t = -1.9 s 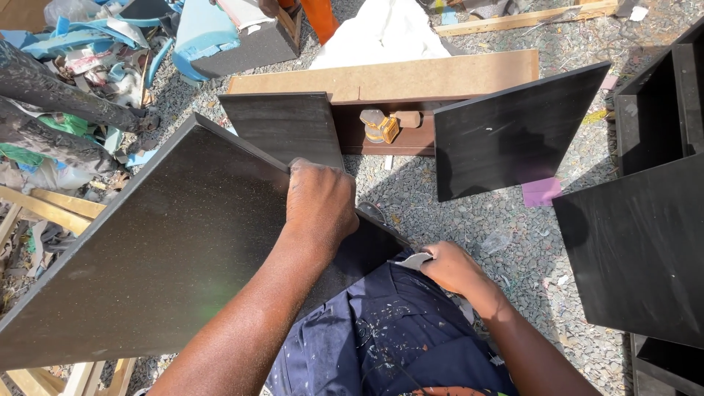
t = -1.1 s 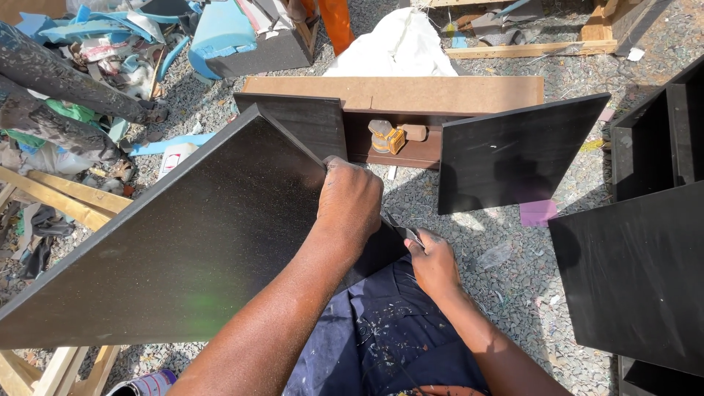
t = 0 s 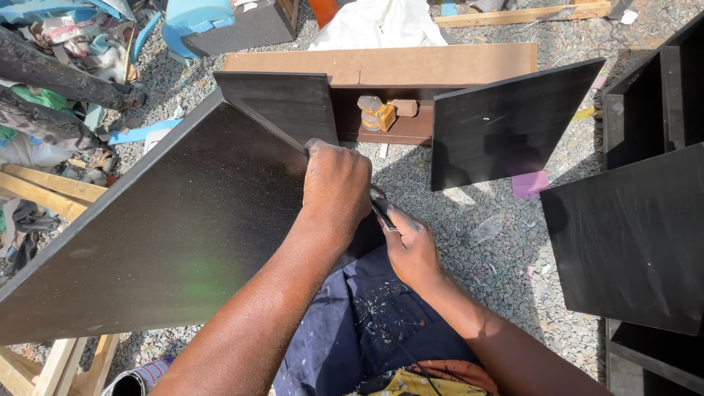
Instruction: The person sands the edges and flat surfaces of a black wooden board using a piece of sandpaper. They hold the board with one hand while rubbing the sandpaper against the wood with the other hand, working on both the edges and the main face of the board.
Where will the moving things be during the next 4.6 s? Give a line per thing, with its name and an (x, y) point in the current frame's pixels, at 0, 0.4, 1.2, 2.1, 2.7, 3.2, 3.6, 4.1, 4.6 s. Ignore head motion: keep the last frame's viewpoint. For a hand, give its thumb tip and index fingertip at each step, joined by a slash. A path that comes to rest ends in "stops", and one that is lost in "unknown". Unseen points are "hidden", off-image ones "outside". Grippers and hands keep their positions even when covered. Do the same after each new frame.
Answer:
black wooden board: (215, 225) (217, 227) (211, 214) (230, 228) (223, 224) (240, 238) (252, 180) (240, 276) (251, 259)
grey sandpaper sheet: (383, 215) (424, 241) (383, 203) (376, 202) (401, 202) (402, 163) (484, 128) (372, 73) (298, 127)
left hand: (356, 182)/(343, 177) (359, 183)/(345, 178) (357, 188)/(343, 184) (247, 191)/(247, 164) (249, 146)/(178, 158) (330, 133)/(259, 140) unknown
right hand: (385, 212)/(374, 200) (433, 250)/(434, 241) (376, 201)/(366, 189) (358, 221)/(375, 188) (395, 208)/(409, 190) (367, 177)/(380, 139) (456, 150)/(480, 101) (329, 128)/(361, 47) (330, 126)/(290, 102)

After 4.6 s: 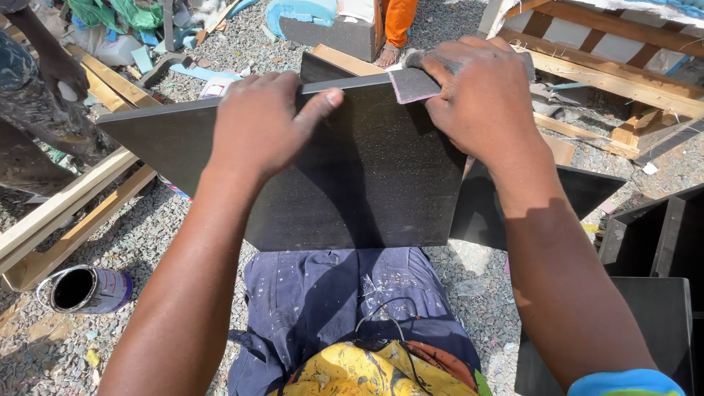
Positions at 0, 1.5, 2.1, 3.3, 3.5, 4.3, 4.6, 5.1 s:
black wooden board: (330, 167) (324, 148) (298, 151) (350, 265) (365, 267) (352, 260) (354, 259) (341, 243)
grey sandpaper sheet: (418, 85) (445, 229) (443, 103) (549, 259) (537, 277) (428, 230) (439, 242) (425, 261)
left hand: (338, 96)/(288, 114) (428, 83)/(389, 47) (385, 77)/(375, 35) (205, 321)/(232, 348) (295, 298)/(282, 328) (338, 295)/(322, 277) (336, 293)/(321, 275) (370, 298)/(351, 264)
right hand: (442, 94)/(422, 65) (448, 210)/(445, 214) (473, 89)/(498, 119) (543, 242)/(530, 247) (535, 252)/(521, 263) (431, 210)/(435, 216) (444, 227)/(452, 232) (434, 250)/(445, 259)

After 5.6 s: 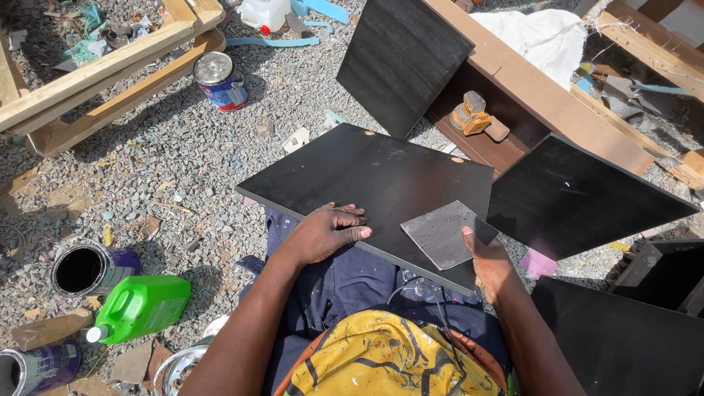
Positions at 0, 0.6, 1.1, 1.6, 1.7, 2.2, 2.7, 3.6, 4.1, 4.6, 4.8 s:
black wooden board: (380, 192) (382, 188) (360, 218) (351, 212) (354, 221) (356, 222) (353, 224) (358, 222) (350, 223) (345, 215) (356, 211)
grey sandpaper sheet: (447, 233) (405, 226) (453, 213) (382, 218) (384, 227) (425, 224) (452, 226) (528, 202) (444, 221) (437, 213) (383, 245)
left hand: (372, 228)/(370, 226) (366, 219)/(350, 219) (310, 253)/(304, 250) (303, 258)/(290, 256) (285, 252)/(260, 268) (338, 208)/(330, 193) (312, 188)/(318, 208) (331, 195)/(323, 214) (327, 195)/(328, 206) (283, 161)/(306, 173) (277, 155)/(312, 167)
right hand: (464, 231)/(474, 244) (420, 232)/(426, 241) (468, 200)/(487, 205) (386, 234)/(374, 219) (371, 252)/(376, 231) (418, 236)/(440, 220) (442, 228)/(452, 207) (545, 190)/(555, 175) (440, 232)/(449, 214) (429, 230)/(436, 215) (371, 263)/(366, 235)

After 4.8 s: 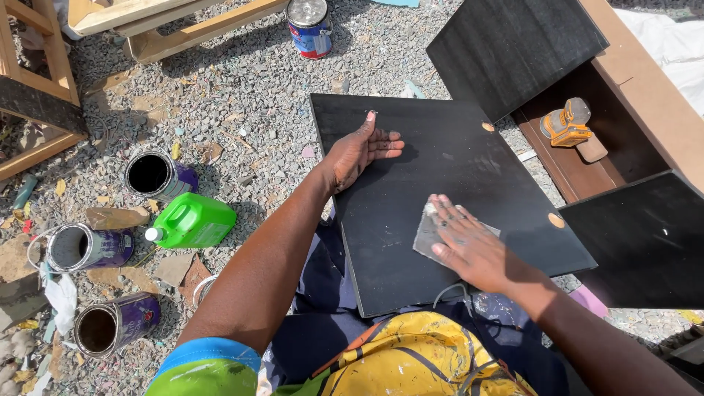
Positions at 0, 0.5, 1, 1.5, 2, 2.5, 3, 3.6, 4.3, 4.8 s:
grey sandpaper sheet: (449, 235) (530, 228) (442, 241) (494, 238) (410, 257) (509, 224) (545, 227) (565, 267) (536, 215) (539, 235)
left hand: (373, 112)/(400, 134) (387, 122)/(405, 142) (390, 128)/(405, 142) (415, 155)/(407, 175) (414, 155)/(409, 174) (415, 162)/(406, 183) (434, 187)/(416, 176) (429, 180)/(403, 162) (432, 155)/(395, 189) (446, 171)/(404, 170)
right hand: (433, 250)/(432, 219) (515, 231)/(529, 258) (432, 260)/(423, 221) (471, 220)/(502, 211) (371, 260)/(377, 226) (475, 217)/(497, 208) (520, 210)/(538, 202) (553, 233)/(583, 233) (526, 193)/(553, 192) (534, 204)/(573, 211)

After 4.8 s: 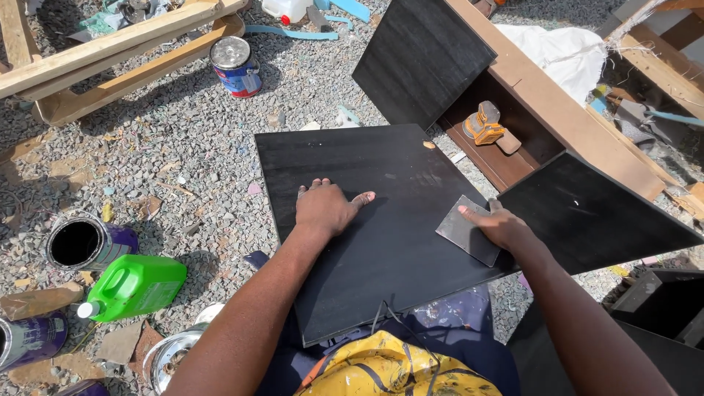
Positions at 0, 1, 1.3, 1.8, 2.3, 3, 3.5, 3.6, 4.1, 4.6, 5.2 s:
black wooden board: (374, 220) (387, 228) (389, 223) (393, 223) (392, 215) (390, 213) (388, 222) (387, 218) (384, 219) (384, 221) (378, 216)
grey sandpaper sheet: (471, 230) (348, 245) (417, 218) (372, 236) (297, 225) (308, 214) (301, 204) (348, 201) (397, 212) (375, 207) (388, 210)
left hand: (372, 188)/(337, 193) (313, 171)/(287, 186) (304, 164)/(284, 184) (313, 163)/(288, 178) (320, 209)/(288, 187) (338, 203)/(318, 181) (319, 188)/(296, 171) (368, 189)/(347, 172) (333, 182)/(313, 169) (297, 166)/(271, 177) (299, 149)/(263, 172)
right hand: (458, 203)/(494, 203) (312, 243)/(326, 229) (384, 201)/(400, 188) (338, 231)/(348, 206) (418, 209)/(425, 191) (441, 208)/(452, 190) (437, 208)/(449, 193) (433, 205)/(444, 190) (379, 217)/(396, 203) (354, 204)/(366, 189) (364, 209)/(377, 190)

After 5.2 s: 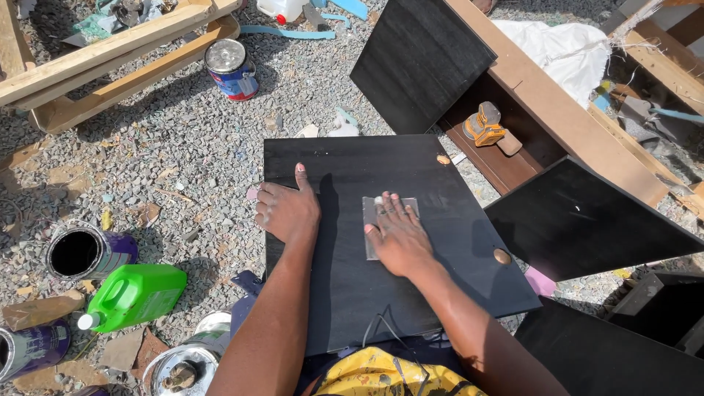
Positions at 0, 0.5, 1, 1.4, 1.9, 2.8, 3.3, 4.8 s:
black wooden board: (380, 233) (386, 239) (391, 258) (391, 251) (385, 238) (375, 213) (394, 213) (403, 217)
grey sandpaper sheet: (389, 227) (468, 230) (480, 263) (472, 231) (459, 180) (458, 168) (375, 171) (337, 162)
left hand: (299, 166)/(263, 187) (301, 186)/(263, 185) (292, 181)/(277, 181) (262, 155)/(273, 164) (243, 139)/(268, 158) (266, 122)/(285, 147) (270, 122)/(291, 150) (251, 131)/(294, 152)
right hand: (366, 226)/(379, 205) (443, 229)/(486, 213) (458, 253)/(497, 237) (449, 226)/(474, 215) (442, 183)/(453, 179) (441, 157)/(452, 153) (351, 165)/(360, 160) (305, 165)/(311, 149)

